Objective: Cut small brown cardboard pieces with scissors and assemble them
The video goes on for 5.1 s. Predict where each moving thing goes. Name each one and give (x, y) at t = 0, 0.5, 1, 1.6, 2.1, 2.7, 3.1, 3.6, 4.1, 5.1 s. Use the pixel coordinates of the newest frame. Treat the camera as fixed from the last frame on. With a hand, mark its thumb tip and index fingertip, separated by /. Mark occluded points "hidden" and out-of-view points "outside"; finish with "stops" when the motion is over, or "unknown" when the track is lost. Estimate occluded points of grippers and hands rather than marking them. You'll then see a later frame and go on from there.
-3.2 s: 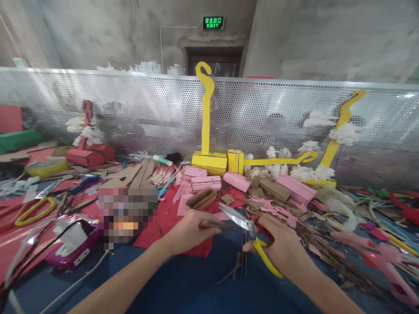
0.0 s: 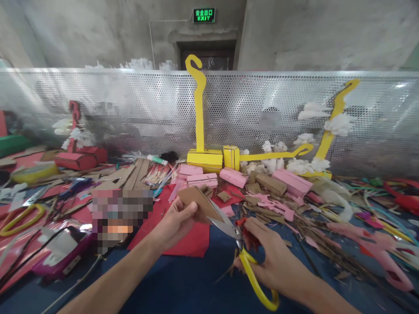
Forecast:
square brown cardboard piece: (198, 204) (198, 205) (197, 205) (197, 205) (197, 206) (197, 206) (198, 207) (198, 207) (198, 207) (203, 213)
left hand: (198, 203)/(206, 194) (197, 203)/(205, 191) (195, 202)/(202, 198) (197, 205)/(201, 200) (196, 204)/(200, 202) (196, 205)/(201, 200) (198, 208)/(201, 201) (198, 207)/(203, 198) (196, 205)/(201, 200) (198, 210)/(202, 204)
right hand: (235, 259)/(246, 245) (233, 261)/(248, 248) (237, 258)/(239, 229) (231, 262)/(245, 248) (229, 264)/(245, 255) (235, 256)/(241, 231) (233, 268)/(240, 244) (229, 273)/(246, 253) (234, 252)/(240, 232) (232, 252)/(245, 244)

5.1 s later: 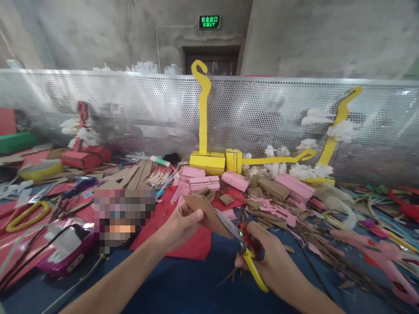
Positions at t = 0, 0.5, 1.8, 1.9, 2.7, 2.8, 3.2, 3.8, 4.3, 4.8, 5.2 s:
square brown cardboard piece: (207, 215) (209, 219) (217, 227) (216, 227) (204, 209) (205, 210) (206, 212) (204, 209) (214, 205) (200, 194) (199, 195)
scissors with yellow and red handles: (243, 243) (242, 251) (245, 251) (246, 250) (243, 247) (243, 249) (243, 245) (246, 222) (254, 212) (248, 215) (249, 226)
left hand: (202, 212)/(205, 206) (207, 218)/(209, 205) (215, 226)/(214, 223) (215, 228)/(215, 223) (202, 207)/(209, 193) (202, 207)/(209, 194) (202, 207)/(209, 193) (204, 200)/(204, 195) (205, 222)/(214, 192) (199, 199)/(202, 201) (201, 200)/(200, 191)
right hand: (234, 256)/(247, 248) (227, 269)/(248, 255) (228, 265)/(251, 257) (228, 262)/(254, 258) (235, 257)/(249, 253) (233, 259)/(249, 254) (229, 257)/(255, 255) (250, 236)/(254, 231) (251, 226)/(251, 220) (248, 227)/(250, 228) (243, 250)/(240, 229)

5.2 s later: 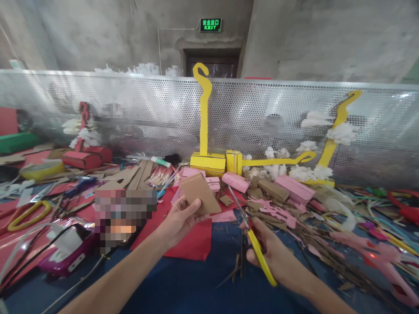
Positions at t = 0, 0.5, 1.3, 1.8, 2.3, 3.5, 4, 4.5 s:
square brown cardboard piece: (200, 195) (201, 201) (200, 202) (200, 201) (200, 200) (199, 213) stops
scissors with yellow and red handles: (249, 227) (239, 243) (240, 249) (238, 248) (243, 243) (241, 251) stops
left hand: (201, 200)/(201, 192) (203, 207)/(207, 202) (204, 210)/(208, 205) (203, 209)/(207, 201) (201, 208)/(203, 196) (206, 223)/(205, 215) stops
right hand: (243, 251)/(241, 230) (239, 265)/(239, 245) (236, 272)/(244, 256) (231, 271)/(242, 256) (237, 260)/(239, 235) (232, 271)/(247, 254) (230, 273)/(246, 257) (231, 267)/(250, 258)

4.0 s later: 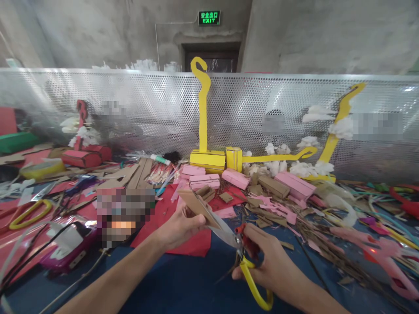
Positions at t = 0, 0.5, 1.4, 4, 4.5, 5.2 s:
square brown cardboard piece: (198, 209) (197, 210) (200, 212) hidden (202, 218) (204, 220)
scissors with yellow and red handles: (240, 248) (241, 246) (241, 249) (246, 242) (244, 245) (243, 248)
left hand: (206, 220)/(203, 214) (204, 219)/(203, 212) (209, 227)/(211, 219) unknown
right hand: (230, 268)/(246, 253) (230, 263)/(249, 254) (231, 269)/(248, 254) (233, 254)/(246, 240) (228, 256)/(250, 253) (229, 259)/(246, 250)

